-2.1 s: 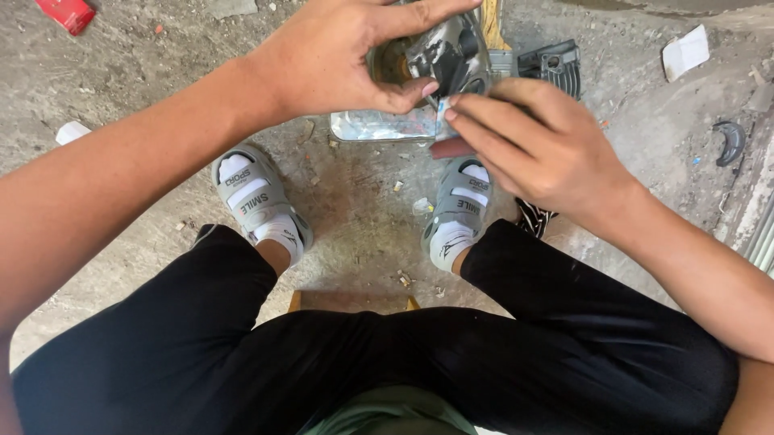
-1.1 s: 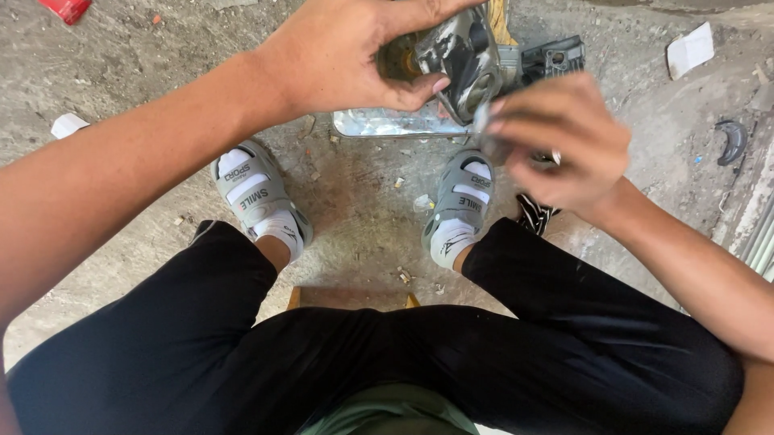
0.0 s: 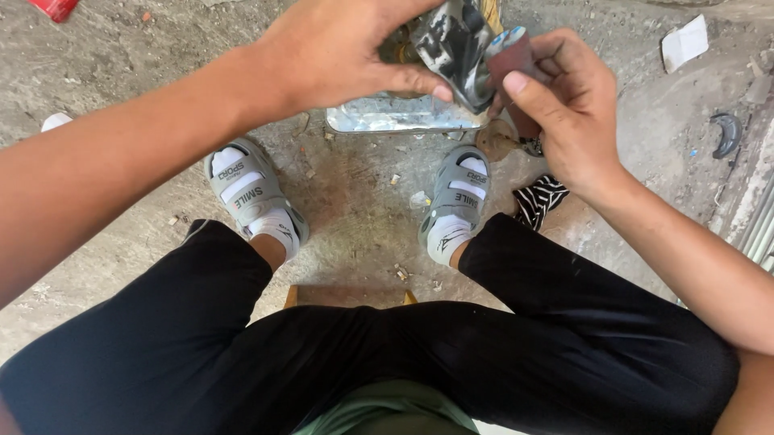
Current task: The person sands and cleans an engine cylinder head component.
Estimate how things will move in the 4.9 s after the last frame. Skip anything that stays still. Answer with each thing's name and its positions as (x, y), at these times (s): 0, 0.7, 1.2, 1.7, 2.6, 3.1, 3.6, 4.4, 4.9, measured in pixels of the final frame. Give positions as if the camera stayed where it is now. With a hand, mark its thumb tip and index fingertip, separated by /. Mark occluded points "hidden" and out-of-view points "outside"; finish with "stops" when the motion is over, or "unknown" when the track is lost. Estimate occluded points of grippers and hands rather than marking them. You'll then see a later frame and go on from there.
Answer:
metal engine cylinder head: (443, 43) (440, 40) (447, 42) (439, 41) (435, 44) (432, 38) (429, 36) stops
folded reddish-brown sandpaper: (514, 80) (506, 81) (494, 106) (495, 95) (489, 101) (492, 94) (485, 103) (478, 91) (460, 117)
left hand: (438, 105)/(447, 4) (447, 97)/(465, 1) (417, 77)/(436, 49) (407, 104)/(448, 64) (427, 88)/(453, 71) (449, 93)/(437, 2) unknown
right hand: (514, 80)/(516, 70) (514, 85)/(517, 55) (495, 99)/(505, 67) (498, 83)/(512, 63) (482, 87)/(499, 66) (492, 84)/(504, 63) (489, 91)/(499, 70) (483, 73)/(500, 67) (475, 93)/(488, 88)

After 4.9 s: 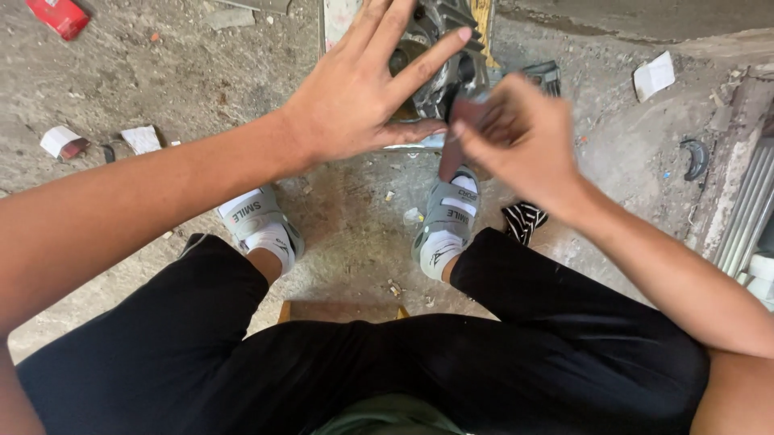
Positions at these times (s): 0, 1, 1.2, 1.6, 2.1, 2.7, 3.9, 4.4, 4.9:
metal engine cylinder head: (435, 58) (440, 51) (451, 47) (448, 43) (439, 45) (436, 46) (434, 53) (436, 50) (443, 45)
folded reddish-brown sandpaper: (461, 135) (503, 83) (465, 132) (464, 117) (464, 105) (492, 76) (480, 89) (464, 94) (479, 84)
left hand: (436, 135)/(458, 38) (435, 122)/(466, 32) (436, 121)/(468, 32) (433, 126)/(471, 31) (434, 130)/(471, 34) (434, 126)/(470, 32) (425, 137)/(476, 52) (419, 136)/(478, 52) (418, 136)/(477, 59)
right hand: (474, 113)/(487, 109) (507, 69)/(521, 65) (470, 121)/(482, 111) (476, 99)/(489, 88) (473, 92)/(482, 80) (481, 103)/(482, 88) (476, 117)/(457, 115) (447, 136)/(438, 128) (467, 115)/(463, 103)

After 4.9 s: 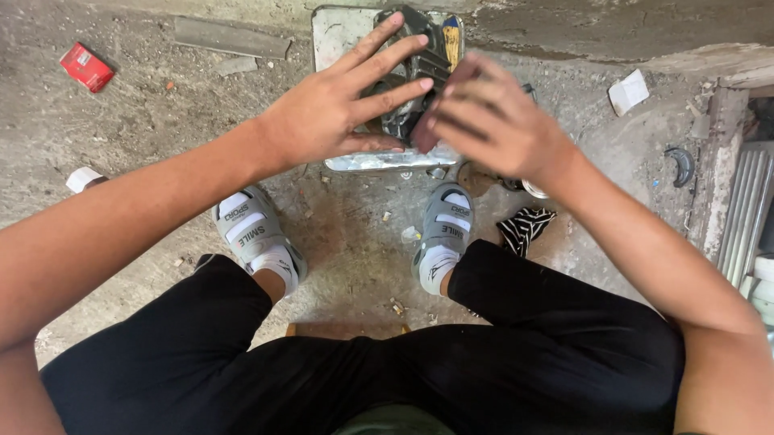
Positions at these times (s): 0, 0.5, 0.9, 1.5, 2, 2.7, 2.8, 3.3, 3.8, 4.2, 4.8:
metal engine cylinder head: (406, 75) (408, 77) (406, 80) (401, 84) stops
folded reddish-brown sandpaper: (445, 106) (472, 71) (466, 79) (455, 105) (454, 108) (451, 116) (441, 126) (458, 97) (445, 112) (461, 92) (452, 101)
left hand: (395, 155)/(435, 84) (397, 153)/(436, 81) (397, 154)/(436, 82) (403, 153)/(435, 73) stops
right hand: (438, 134)/(432, 124) (446, 110)/(446, 98) (445, 121)/(441, 111) (443, 130)/(438, 126) (455, 110)/(459, 87) (455, 105)/(464, 98) (446, 118)/(456, 109) (456, 94)/(466, 86) (450, 110)/(454, 97) (457, 97)/(456, 78) (451, 102)/(460, 91)

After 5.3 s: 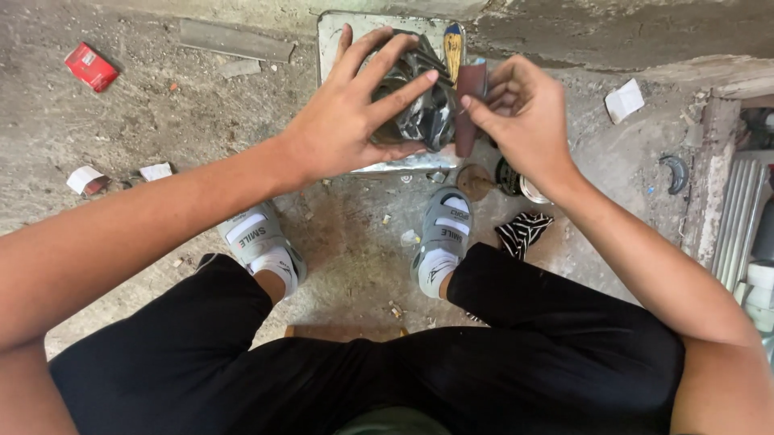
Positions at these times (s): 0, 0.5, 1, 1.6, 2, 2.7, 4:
metal engine cylinder head: (409, 93) (409, 92) (421, 95) (424, 88) (428, 90) (428, 86) (430, 98)
folded reddish-brown sandpaper: (469, 106) (465, 114) (483, 94) (498, 86) (490, 81) (491, 76) (489, 105)
left hand: (417, 155)/(437, 76) (422, 155)/(426, 64) (427, 144)/(412, 82) (426, 109)/(409, 80) (434, 123)/(435, 22) (431, 137)/(436, 42) (408, 161)/(438, 45)
right hand: (469, 100)/(482, 87) (463, 107)/(473, 92) (477, 91)/(489, 78) (492, 77)/(483, 78) (494, 67)/(486, 59) (471, 80)/(483, 59) (467, 120)/(486, 98)

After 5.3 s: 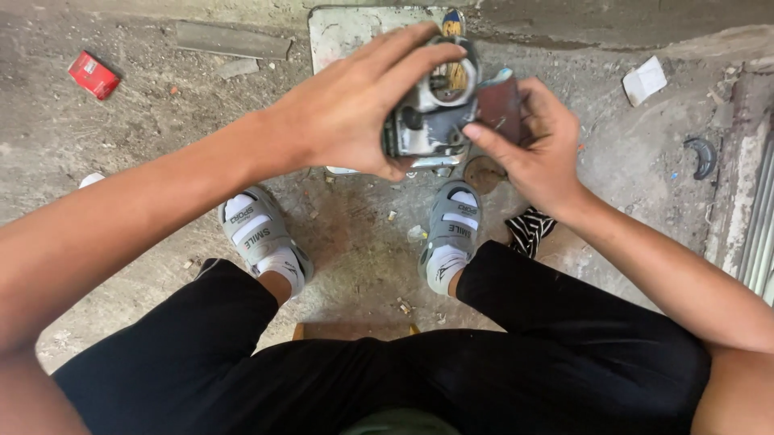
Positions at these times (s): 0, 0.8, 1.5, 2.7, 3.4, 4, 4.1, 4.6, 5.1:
metal engine cylinder head: (431, 101) (429, 95) (421, 95) (426, 100) (427, 100) (426, 99) (426, 98) (425, 91) (423, 85)
folded reddish-brown sandpaper: (498, 111) (508, 69) (473, 78) (475, 83) (465, 101) (476, 91) (461, 112) (464, 93) (469, 87)
left hand: (398, 168)/(452, 50) (408, 161)/(441, 32) (405, 160)/(439, 22) (405, 162)/(434, 54) (401, 167)/(425, 73) (412, 159)/(429, 65) (410, 158)/(432, 66) (408, 147)/(429, 54) (403, 142)/(426, 52)
right hand: (473, 127)/(488, 104) (493, 74)/(492, 57) (488, 67)/(477, 72) (483, 80)/(473, 79) (481, 88)/(467, 96) (490, 86)/(479, 89) (476, 100)/(462, 103) (477, 83)/(468, 85) (486, 68)/(465, 75)

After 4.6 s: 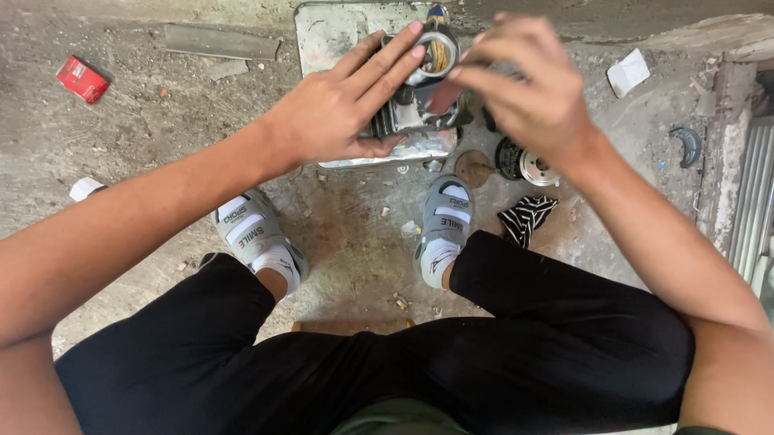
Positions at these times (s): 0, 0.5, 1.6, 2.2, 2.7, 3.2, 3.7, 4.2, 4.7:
folded reddish-brown sandpaper: (455, 85) (460, 79) (477, 62) (465, 62) (464, 61) (448, 74) (433, 91) (442, 85) (472, 74)
right hand: (467, 74)/(458, 76) (476, 60)/(455, 67) (479, 45)/(464, 60) (478, 56)/(454, 62) (496, 57)/(475, 55) (476, 73)/(463, 70) (467, 94)/(451, 83) (477, 86)/(458, 71) (499, 56)/(491, 58)

